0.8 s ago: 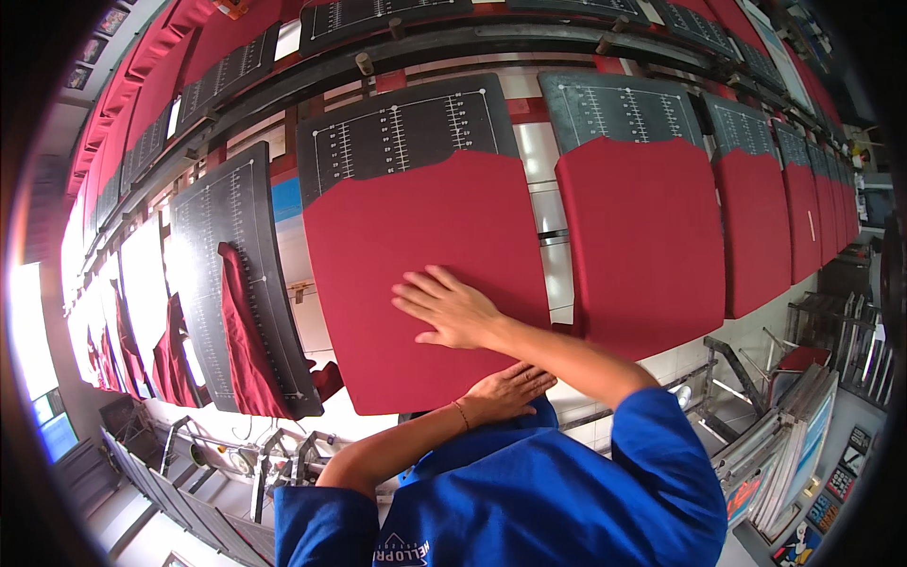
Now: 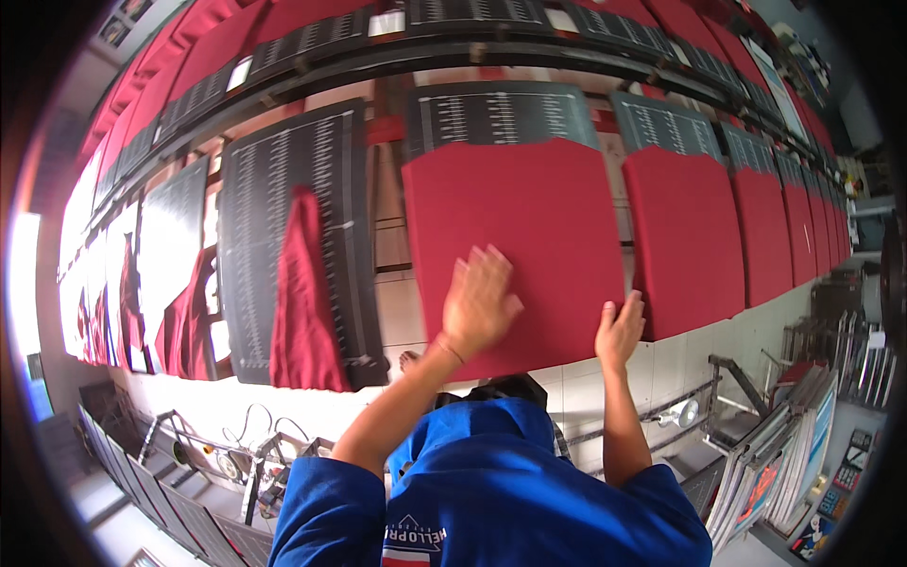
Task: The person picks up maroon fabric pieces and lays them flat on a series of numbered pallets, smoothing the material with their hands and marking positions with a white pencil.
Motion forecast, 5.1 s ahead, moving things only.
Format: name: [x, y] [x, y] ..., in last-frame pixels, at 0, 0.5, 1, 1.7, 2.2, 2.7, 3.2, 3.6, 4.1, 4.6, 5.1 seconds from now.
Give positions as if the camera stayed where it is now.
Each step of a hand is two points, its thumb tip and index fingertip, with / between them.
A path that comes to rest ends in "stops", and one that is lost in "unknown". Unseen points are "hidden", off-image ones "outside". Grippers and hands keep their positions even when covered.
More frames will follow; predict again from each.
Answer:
maroon fabric piece: [303, 309] [307, 319] [280, 322] [212, 302] [111, 245] [272, 266] [326, 292] [327, 282] [300, 285] stops
left hand: [512, 299]/[499, 259] [348, 388]/[344, 386] [296, 369]/[300, 363] [84, 307]/[88, 299] unknown
right hand: [604, 305]/[633, 292] [351, 368]/[361, 350] [196, 285]/[196, 256] [282, 252]/[253, 220] unknown

